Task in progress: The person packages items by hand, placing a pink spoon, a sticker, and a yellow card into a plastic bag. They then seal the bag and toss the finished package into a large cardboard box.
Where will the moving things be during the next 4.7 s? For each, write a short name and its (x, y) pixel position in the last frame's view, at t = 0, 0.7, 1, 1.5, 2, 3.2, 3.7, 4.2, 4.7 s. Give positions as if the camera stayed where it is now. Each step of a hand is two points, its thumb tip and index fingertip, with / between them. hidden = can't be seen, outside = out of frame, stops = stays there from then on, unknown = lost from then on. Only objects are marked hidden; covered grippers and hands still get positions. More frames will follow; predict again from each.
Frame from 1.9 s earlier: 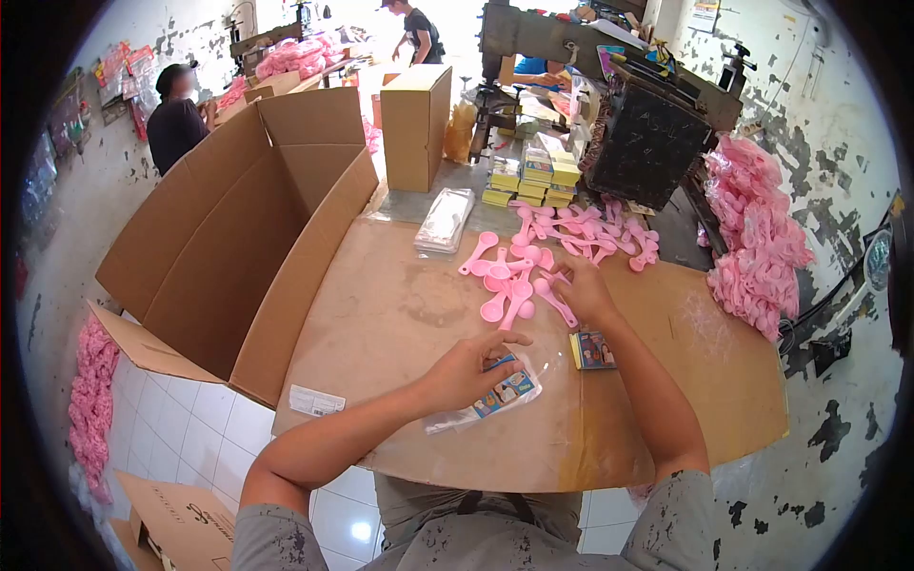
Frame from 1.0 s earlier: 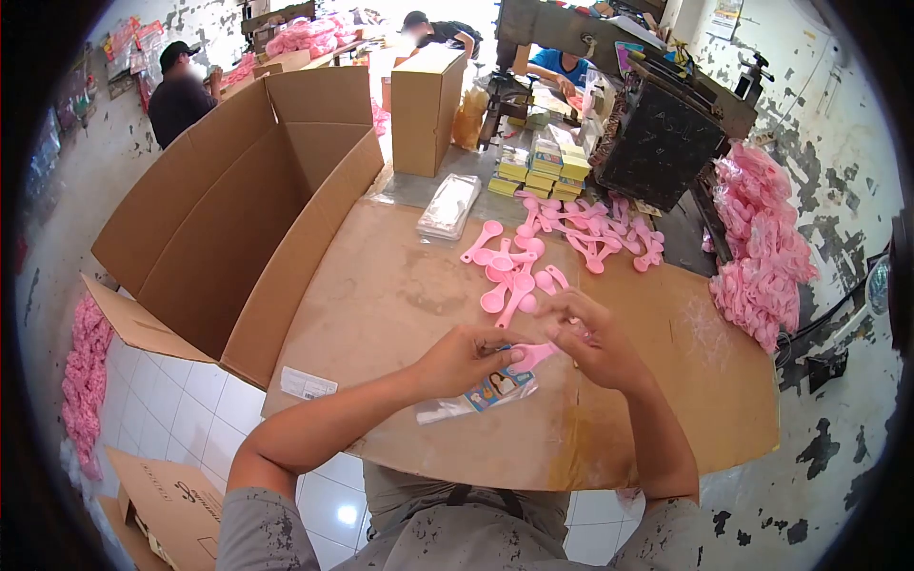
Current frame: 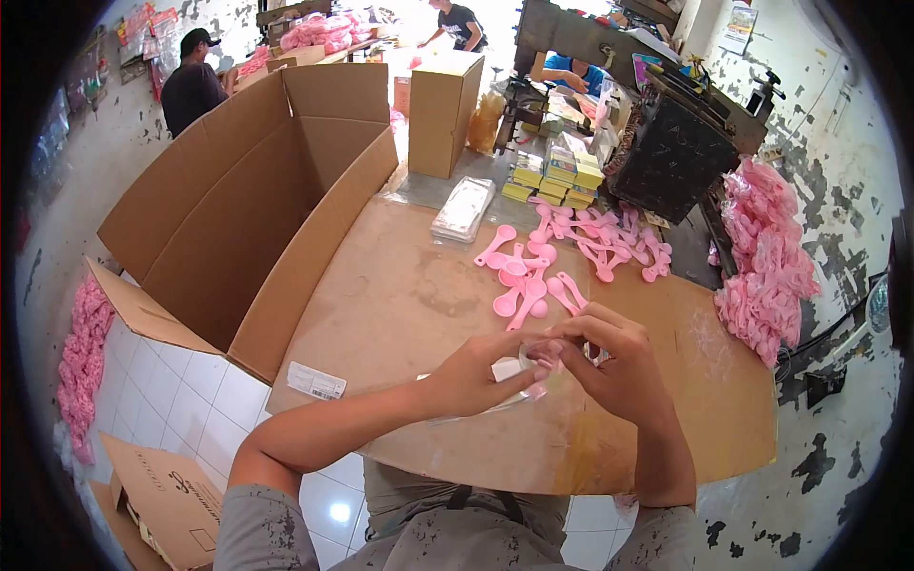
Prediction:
pink plastic spoon: (540, 371) (507, 424) (497, 425) (500, 444) (506, 422) (519, 403) (525, 399) (529, 400) (531, 405)
blue picture card with yellow back: (517, 373) (520, 397) (515, 402) (513, 413) (515, 393) (525, 374) (529, 370) stops
clear plastic bag: (528, 365) (518, 393) (515, 398) (515, 407) (515, 390) (525, 374) (529, 370) stops
left hand: (538, 374)/(554, 346) (527, 361)/(535, 324) (530, 369)/(539, 330) (527, 381)/(542, 351) (527, 353)/(536, 337) (521, 347)/(526, 344) (517, 346)/(525, 336) stops
right hand: (559, 350)/(556, 335) (546, 336)/(548, 324) (538, 343)/(542, 327) (575, 320)/(582, 312) (735, 348)/(738, 334) (551, 357)/(547, 342) stops

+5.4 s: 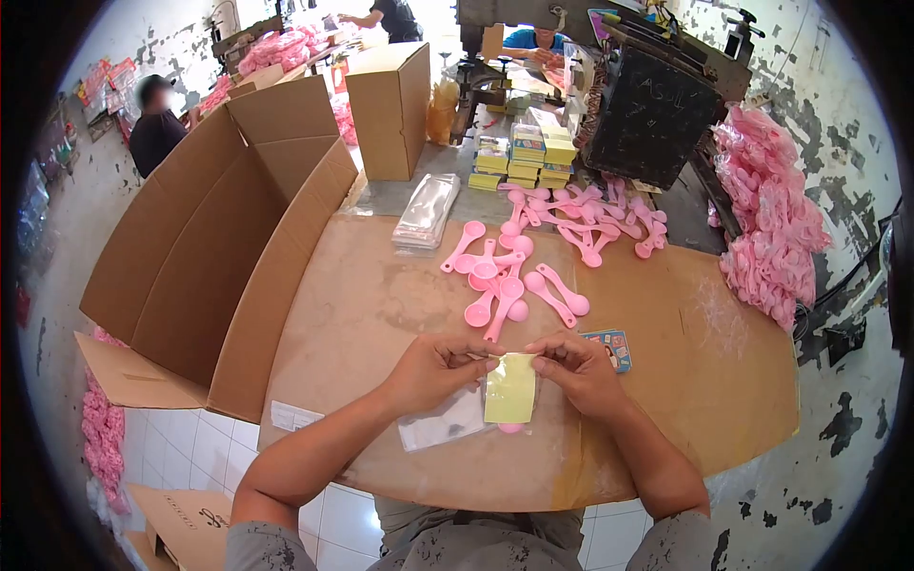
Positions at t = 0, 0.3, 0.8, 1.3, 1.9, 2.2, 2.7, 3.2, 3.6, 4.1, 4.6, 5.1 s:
pink plastic spoon: (510, 425) (511, 417) (515, 402) (309, 157) hidden hidden hidden hidden hidden hidden hidden hidden
pink plastic spoon: (548, 297) (548, 297) (548, 297) (548, 297) (548, 297) (548, 297) (548, 297) (548, 297) (548, 297) (548, 297) (563, 281) (520, 349)
blue picture card with yellow back: (510, 388) (511, 379) (516, 365) (276, 179) hidden hidden hidden hidden hidden hidden hidden hidden
blue picture card with yellow back: (611, 348) (611, 348) (611, 348) (611, 348) (602, 351) (599, 341) (550, 358) (522, 394) (504, 395) (488, 396) (476, 366) (481, 381)
clear plastic bag: (510, 391) (511, 382) (517, 368) (286, 175) hidden hidden hidden hidden hidden hidden hidden hidden
clear plastic bag: hidden hidden hidden (461, 408) (473, 407) (470, 403) (466, 405) (467, 410) (487, 402) (477, 400) (470, 372) (475, 384)
left hand: (490, 367)/(501, 352) (488, 363)/(500, 346) (496, 371)/(498, 354) (311, 227)/(312, 205) (486, 385)/(485, 368) (484, 377)/(480, 365) (495, 376)/(491, 348) (499, 392)/(509, 359) (504, 390)/(511, 358) (498, 381)/(506, 360) (485, 351)/(489, 329) (490, 362)/(500, 342)
right hand: (537, 365)/(526, 350) (527, 377)/(520, 351) (534, 368)/(531, 343) (603, 333)/(599, 310) (611, 344)/(612, 326) (612, 338)/(617, 329) (571, 358)/(570, 345) (541, 383)/(538, 359) (538, 388)/(538, 370) (555, 351)/(555, 334) (577, 290)/(577, 282) (556, 335)/(544, 330)

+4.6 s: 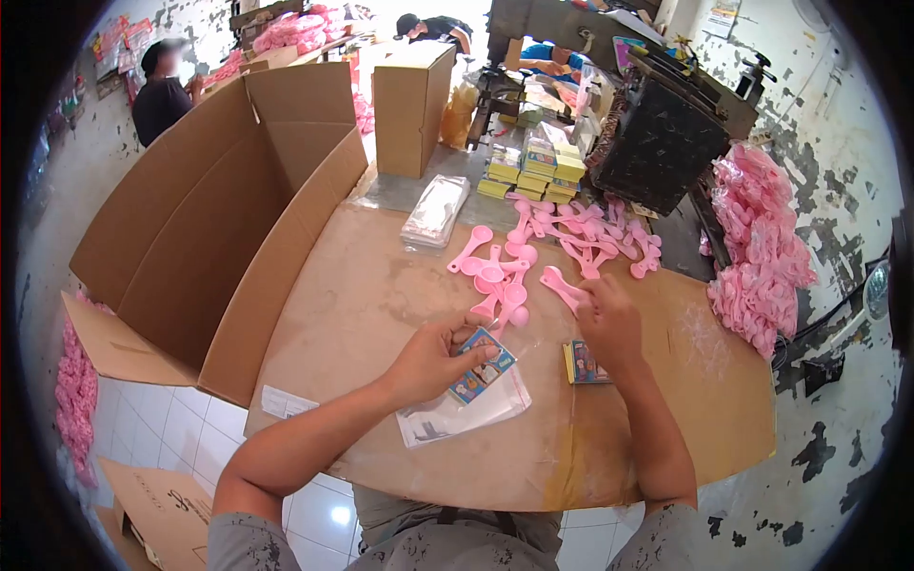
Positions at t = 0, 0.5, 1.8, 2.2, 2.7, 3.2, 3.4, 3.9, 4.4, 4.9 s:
pink plastic spoon: (567, 291) (525, 351) (532, 380) (501, 367) (466, 403) (466, 414) (466, 419) (465, 430) (473, 422) (488, 414)
blue picture card with yellow back: (480, 365) (483, 378) hidden (501, 372) (486, 391) (486, 400) (494, 400) (493, 413) (492, 400) (490, 385)
clear plastic bag: (477, 370) (480, 382) (530, 371) (504, 362) (487, 380) (488, 392) (495, 394) (493, 406) (491, 395) (490, 379)
left hand: (492, 350)/(496, 330) (496, 361)/(505, 344) (499, 378)/(514, 327) (502, 372)/(512, 328) (492, 355)/(508, 336) (491, 368)/(495, 318) (497, 376)/(510, 323) (501, 379)/(510, 327) (497, 366)/(510, 320) (489, 338)/(499, 304)
right hand: (580, 301)/(581, 293) (561, 341)/(550, 335) (555, 349)/(551, 342) (545, 335)/(542, 321) (531, 332)/(524, 316) (498, 344)/(501, 320) (528, 313)/(537, 300) (521, 357)/(525, 341) (595, 310)/(602, 301) (714, 351)/(720, 335)

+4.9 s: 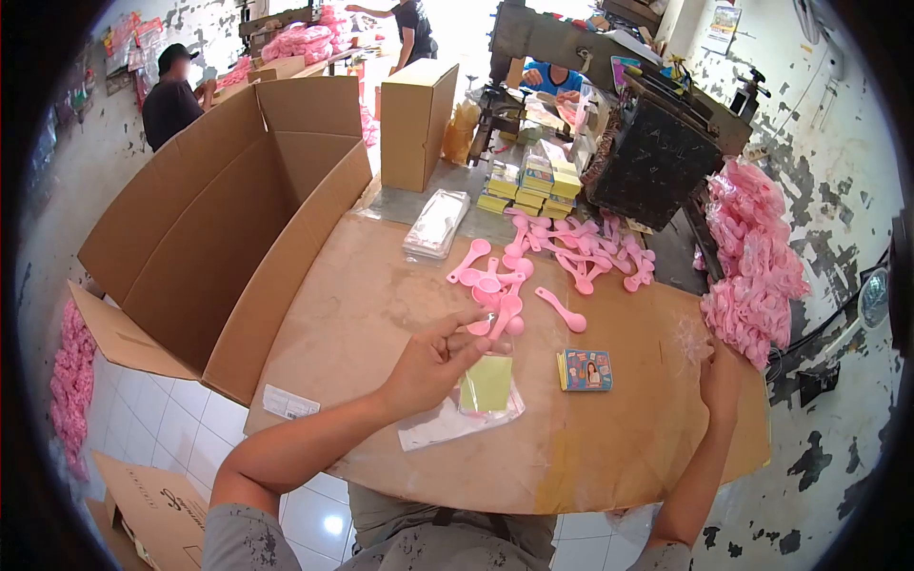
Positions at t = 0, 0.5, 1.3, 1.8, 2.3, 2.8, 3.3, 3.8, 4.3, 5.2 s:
pink plastic spoon: (483, 414) (476, 408) (494, 412) (494, 414) (503, 401) hidden hidden hidden hidden hidden
pink plastic spoon: (563, 310) (563, 310) (563, 310) (563, 310) (563, 310) (563, 310) (563, 310) (563, 310) (563, 310) (535, 334)
blue picture card with yellow back: (486, 384) (486, 377) (503, 382) (502, 380) (502, 355) hidden hidden hidden hidden hidden
blue picture card with yellow back: (588, 371) (588, 371) (588, 371) (588, 371) (588, 371) (587, 369) (584, 354) (550, 361) (513, 386) (478, 396)
clear plastic bag: (486, 380) (486, 376) (503, 382) (502, 382) (502, 358) hidden hidden hidden hidden hidden
clear plastic bag: hidden hidden hidden hidden (452, 415) (464, 411) (467, 408) (467, 406) (467, 410) (470, 401)
left hand: (485, 342)/(495, 311) (481, 342)/(489, 339) (485, 362)/(497, 350) (485, 360)/(499, 347) (472, 343)/(476, 324) (485, 389)/(486, 370) (480, 380)/(479, 372) (491, 375)/(494, 359) (500, 388)/(505, 368) (489, 366)/(497, 347)
right hand: (705, 360)/(711, 345) (509, 369)/(502, 347) (529, 357)/(520, 350) (527, 357)/(519, 343) (546, 360)/(537, 336) (601, 365)/(602, 348) (600, 358)/(603, 343) (564, 361)/(566, 347) (542, 365)/(544, 352) (548, 316)/(553, 280)

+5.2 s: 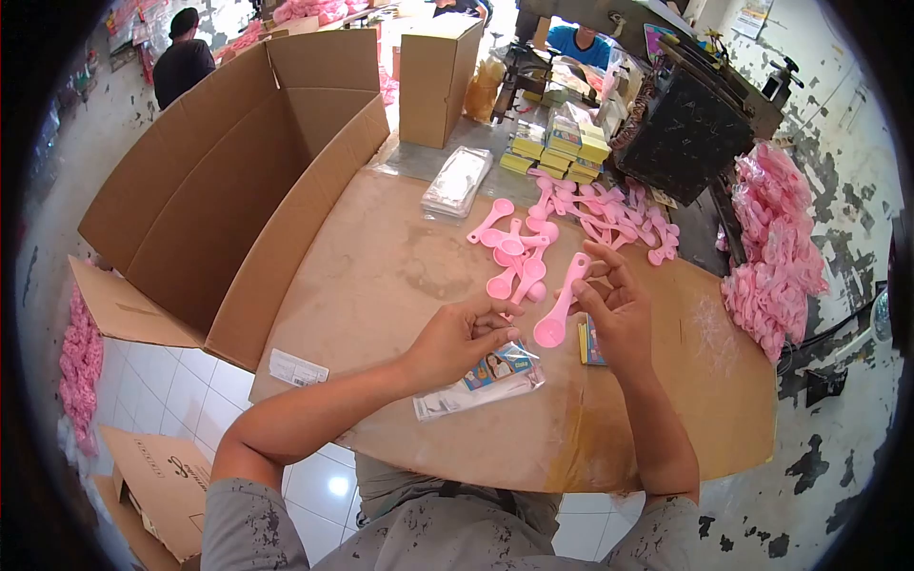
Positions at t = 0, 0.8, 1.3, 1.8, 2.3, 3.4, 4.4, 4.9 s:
pink plastic spoon: (563, 303) (479, 380) (515, 353) hidden hidden hidden hidden hidden
blue picture card with yellow back: (497, 365) (479, 383) (489, 387) (500, 392) (496, 410) (514, 372) (526, 371) (524, 372)
clear plastic bag: (488, 371) (481, 375) (508, 355) (500, 384) (499, 402) (517, 367) (529, 365) (526, 369)
left hand: (510, 335)/(519, 314) (517, 329)/(527, 316) (522, 356)/(540, 316) (511, 353)/(528, 303) (510, 369)/(535, 322) (517, 330)/(528, 314) (510, 335)/(522, 324) (516, 332)/(525, 324)
right hand: (578, 284)/(584, 246) (550, 320)/(538, 306) (564, 329)/(561, 314) (538, 323)/(541, 302) (542, 338)/(544, 323) (544, 354)/(537, 325) (565, 336)/(556, 327) (557, 341)/(551, 329)

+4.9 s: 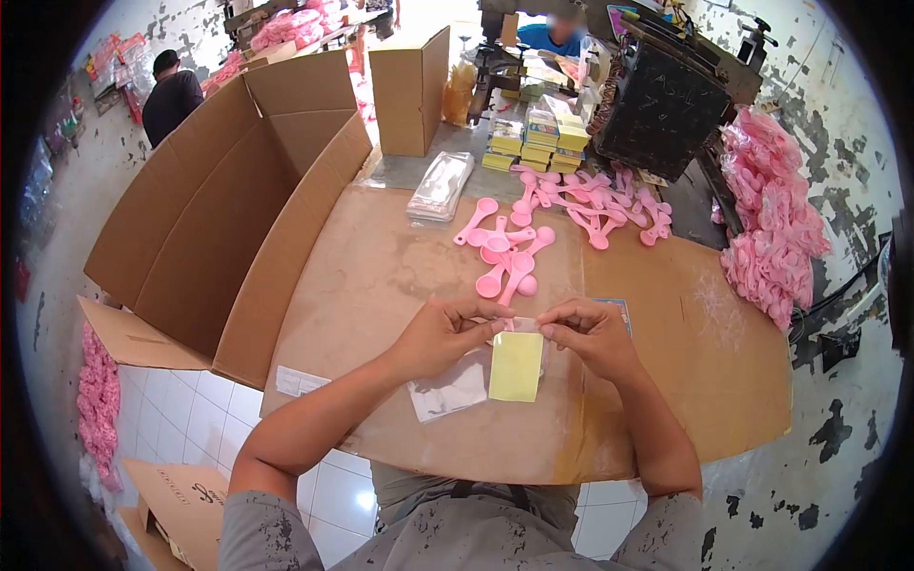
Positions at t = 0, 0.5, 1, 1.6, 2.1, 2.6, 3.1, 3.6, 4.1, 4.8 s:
blue picture card with yellow back: (516, 365) (520, 340) (287, 150) hidden hidden hidden hidden hidden hidden hidden
blue picture card with yellow back: (615, 314) (615, 314) (615, 314) (606, 315) (580, 302) (545, 350) (571, 300) (564, 307) (553, 337) (479, 358)
clear plastic bag: (516, 361) (521, 336) (281, 152) hidden hidden hidden hidden hidden hidden hidden
clear plastic bag: hidden (463, 383) (463, 383) (481, 371) (479, 372) (471, 369) (474, 367) (478, 370) (474, 377) (474, 366)
left hand: (503, 326)/(513, 317) (503, 321)/(511, 289) (446, 257)/(438, 234) (492, 351)/(487, 342) (492, 343)/(493, 332) (490, 328)/(492, 315) (499, 326)/(506, 309) (502, 335)/(510, 306) (504, 342)/(512, 311) (504, 340)/(513, 301)
right hand: (547, 331)/(540, 320) (546, 340)/(537, 321) (615, 311)/(614, 289) (618, 314)/(623, 298) (594, 322)/(598, 288) (559, 357)/(546, 338) (582, 311)/(589, 284) (575, 316)/(580, 287) (564, 342)/(561, 309) (528, 305)/(521, 294)

